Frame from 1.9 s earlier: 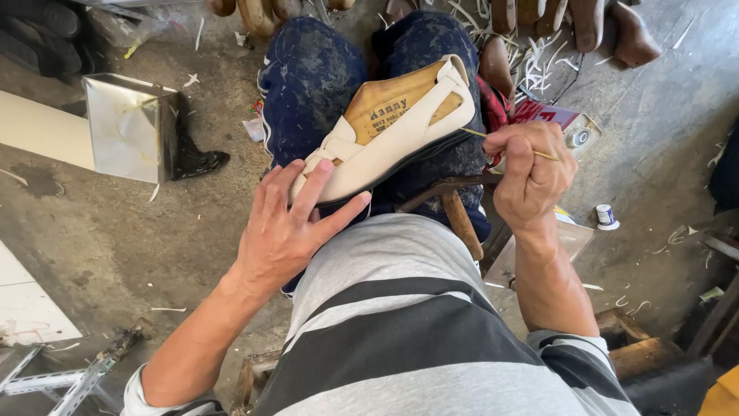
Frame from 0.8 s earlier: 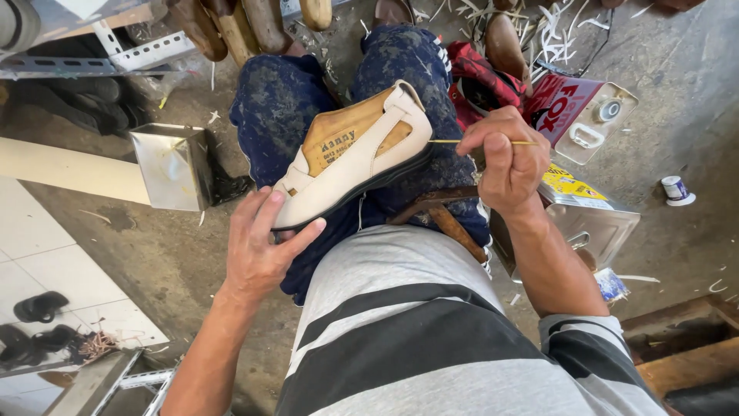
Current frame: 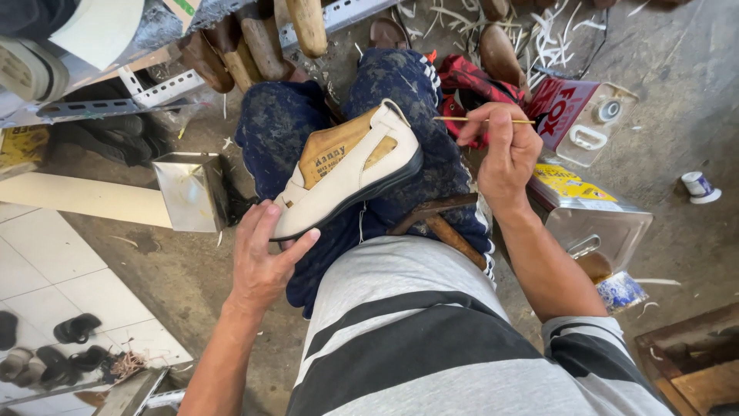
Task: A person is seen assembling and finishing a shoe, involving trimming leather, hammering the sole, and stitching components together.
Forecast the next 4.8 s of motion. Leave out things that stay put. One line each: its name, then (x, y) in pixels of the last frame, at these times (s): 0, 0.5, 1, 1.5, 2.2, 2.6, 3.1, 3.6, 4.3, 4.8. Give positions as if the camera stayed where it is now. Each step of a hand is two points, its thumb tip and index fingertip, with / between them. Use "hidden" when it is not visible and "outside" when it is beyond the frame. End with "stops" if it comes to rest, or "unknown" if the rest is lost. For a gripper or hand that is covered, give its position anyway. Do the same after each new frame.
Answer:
cream shoe upper on wooden last: (346, 173) (323, 191) (254, 235) (208, 203) (304, 181) (288, 162) (263, 204) (265, 202) (267, 202) (268, 196)
black rubber sole: (358, 199) (339, 219) (268, 269) (241, 255) (337, 197) (308, 204) (333, 164) (336, 166) (339, 167) (341, 161)
thin marking stick: (483, 120) (450, 36) outside outside stops
red-handled scissors: hidden outside outside outside outside outside (408, 187) (398, 187) (405, 172) (407, 185)
left hand: (290, 237)/(319, 231) (292, 255)/(260, 222) (288, 280)/(217, 228) (233, 236)/(212, 184) (340, 184)/(316, 119) (323, 192)/(334, 118) (354, 190)/(309, 122) (355, 192)/(313, 123) (354, 190)/(312, 126) (356, 189)/(318, 121)
right hand: (505, 110)/(470, 117) outside outside outside outside outside (398, 182)/(373, 163) (394, 183)/(366, 166) (398, 170)/(368, 162) (395, 185)/(369, 168)

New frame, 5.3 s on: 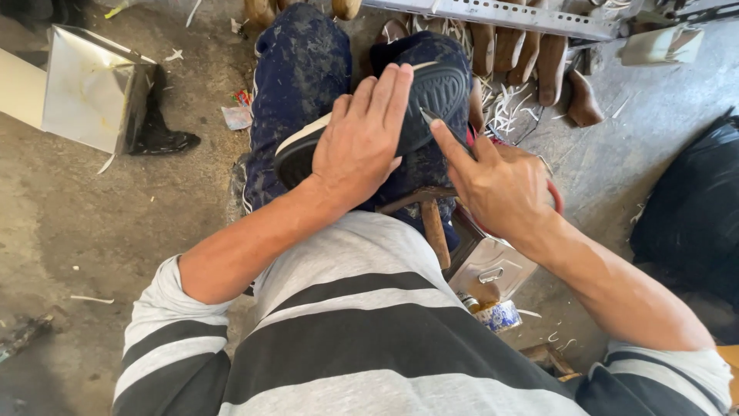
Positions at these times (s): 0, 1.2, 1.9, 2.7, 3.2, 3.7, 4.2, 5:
cream shoe upper on wooden last: (306, 132) (298, 124) (307, 125) (414, 102) (451, 142) (443, 175) (392, 127) (388, 125)
black rubber sole: (398, 118) (398, 113) (398, 122) (358, 96) (308, 180) (328, 170) stops
red-handled scissors: (476, 156) (488, 139) outside outside stops
wooden-handled cobbler's hammer: (431, 213) (431, 213) (431, 213) (431, 213) (431, 213) (433, 214) (564, 200) (576, 195)
left hand: (392, 159)/(404, 68) (394, 152)/(408, 62) (396, 163)/(415, 68) (359, 90)/(357, 18) (322, 149)/(267, 97) (496, 207)/(527, 156) (491, 153)/(470, 111) (494, 149)/(459, 128)
right hand: (448, 160)/(436, 125) (464, 141)/(463, 113) outside (439, 156)/(428, 125) (486, 182)/(421, 168) (417, 233)/(442, 223) (543, 205)/(534, 192) (547, 190)/(560, 158)

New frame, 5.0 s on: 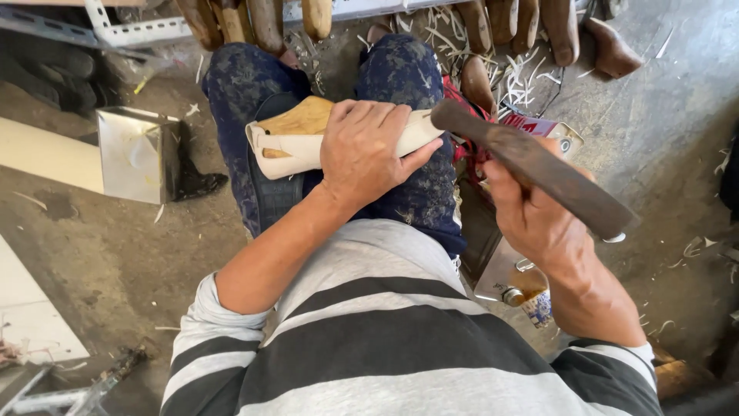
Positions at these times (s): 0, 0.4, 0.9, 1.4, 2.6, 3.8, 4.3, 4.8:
cream shoe upper on wooden last: (329, 136) (324, 137) (326, 136) (327, 135) (356, 206) (342, 187) (285, 146) (320, 194)
wooden-handled cobbler's hammer: (525, 168) (476, 178) (511, 131) (531, 119) (578, 272) (519, 194) (425, 211) (426, 213)
left hand: (443, 136)/(402, 123) (437, 140)/(397, 125) (434, 139)/(407, 113) (437, 141)/(409, 113) (395, 254)/(386, 193) (328, 254)/(325, 188) (101, 150)/(146, 86) (160, 143)/(200, 102)
right hand: (490, 169)/(502, 132) (449, 171)/(457, 162) (482, 140)/(508, 171) (512, 128)/(501, 147) (523, 280)/(530, 247) (477, 204)/(465, 220) (419, 222)/(444, 230) (443, 233)/(392, 159)

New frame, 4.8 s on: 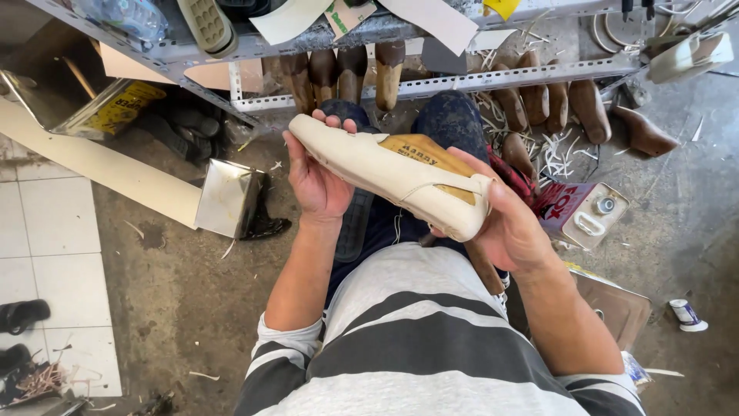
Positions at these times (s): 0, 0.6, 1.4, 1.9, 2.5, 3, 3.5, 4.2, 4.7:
cream shoe upper on wooden last: (393, 173) (415, 149) (464, 155) hidden hidden hidden hidden hidden hidden
black rubber sole: (352, 220) (352, 220) (352, 220) (360, 163) (318, 96) (387, 28) outside outside outside
left hand: (286, 136)/(318, 110) (376, 128)/(404, 129) (418, 159)/(391, 90) (376, 198)/(334, 161) (348, 135)/(306, 102) (342, 117)/(323, 89) (297, 183)/(296, 179) (303, 144)/(303, 131) (294, 137)/(294, 124)
right hand: (491, 184)/(450, 148) (519, 172)/(458, 144) (520, 211)/(495, 160) unknown

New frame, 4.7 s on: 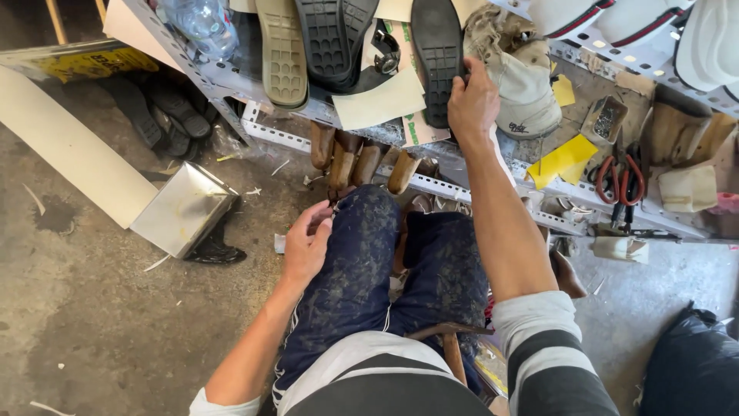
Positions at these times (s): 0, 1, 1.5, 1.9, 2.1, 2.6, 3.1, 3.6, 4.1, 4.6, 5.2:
black rubber sole: (438, 58) (432, 287) (464, 288) (485, 312) (479, 345) (484, 381) (469, 368) (416, 322) (442, 322) (462, 350) (467, 358)
wide-bladed steel knife: hidden hidden (715, 176) (541, 311) (503, 347) (490, 369) (476, 353) (575, 364) (494, 367) (515, 376) (512, 351)
left hand: (327, 221)/(328, 203) (391, 220)/(423, 208) (426, 227)/(445, 207) (439, 259)/(469, 217) (441, 307)/(471, 248) (447, 351)/(477, 282) (436, 346)/(458, 277) (342, 260)/(401, 226) (386, 284)/(450, 255) (413, 312)/(443, 238) (437, 310)/(477, 274)
right hand: (461, 80)/(466, 60) (646, 165)/(637, 168) (663, 176)/(667, 168) (501, 325)/(518, 291) (478, 354)/(484, 322) (470, 371)/(477, 341) (461, 360)/(468, 328) (541, 354)/(543, 319) (478, 378)/(483, 340) (492, 378)/(505, 341) (493, 346)/(504, 322)

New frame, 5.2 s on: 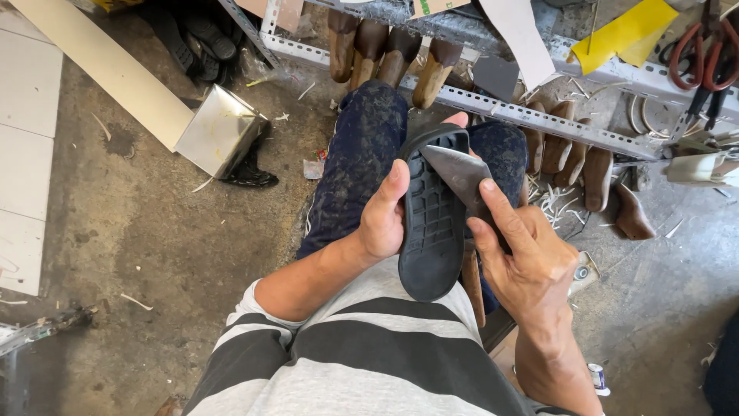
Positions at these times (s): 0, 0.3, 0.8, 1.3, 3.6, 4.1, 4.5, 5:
cream shoe upper on wooden last: hidden hidden hidden hidden hidden (660, 172) (475, 164) (380, 136)
black rubber sole: (433, 214) (431, 216) (426, 214) (453, 235) (343, 159) (355, 132) (345, 125) (326, 105)
wide-bladed steel knife: (471, 187) (473, 188) (534, 219) (463, 134) outside outside outside hidden
left hand: (401, 160)/(461, 132) (410, 170)/(469, 143) (404, 165)/(450, 129) (444, 170)/(467, 127) (294, 114)/(353, 94) (312, 90)/(360, 52) (290, 76)/(342, 40) (357, 143)/(347, 42)
right hand: (478, 218)/(490, 187) (482, 219)/(497, 189) (495, 229)/(521, 200) (462, 162)/(477, 153) unknown

